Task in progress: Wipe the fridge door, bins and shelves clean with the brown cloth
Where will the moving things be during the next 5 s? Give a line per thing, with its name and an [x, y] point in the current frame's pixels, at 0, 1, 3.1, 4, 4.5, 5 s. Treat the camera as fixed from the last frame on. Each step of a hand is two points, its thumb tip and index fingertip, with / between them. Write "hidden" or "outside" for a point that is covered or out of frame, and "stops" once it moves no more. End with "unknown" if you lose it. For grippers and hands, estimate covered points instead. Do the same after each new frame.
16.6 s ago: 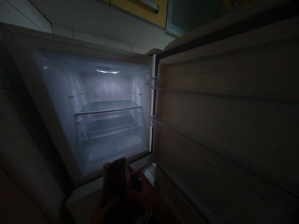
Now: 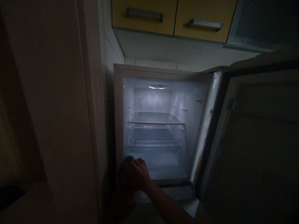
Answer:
brown patterned cloth: [127, 171] [149, 70] [146, 176] [188, 143] [184, 75] [142, 60]
right hand: [127, 178]/[127, 164] [151, 71]/[153, 58] [145, 185]/[143, 173] [189, 142]/[199, 144] [178, 74]/[191, 70] [136, 57]/[144, 50]

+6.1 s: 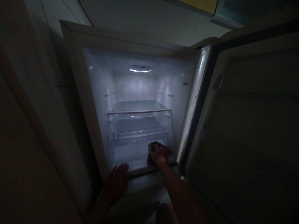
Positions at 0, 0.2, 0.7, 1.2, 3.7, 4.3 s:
brown patterned cloth: [158, 152] [140, 151] hidden hidden hidden [141, 158]
left hand: [125, 177]/[129, 166] [123, 177]/[129, 165] [122, 177]/[129, 165] [122, 177]/[129, 164] [134, 171]/[134, 162] [132, 167]/[134, 163]
right hand: [152, 148]/[156, 145] [130, 152]/[133, 148] unknown

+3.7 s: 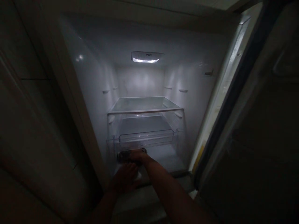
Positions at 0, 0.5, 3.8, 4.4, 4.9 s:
brown patterned cloth: hidden [146, 165] [164, 203] [170, 219] [146, 191]
left hand: [139, 180]/[138, 170] [136, 176]/[138, 171] [136, 187]/[154, 185] [154, 212]/[148, 180] [145, 176]/[139, 165]

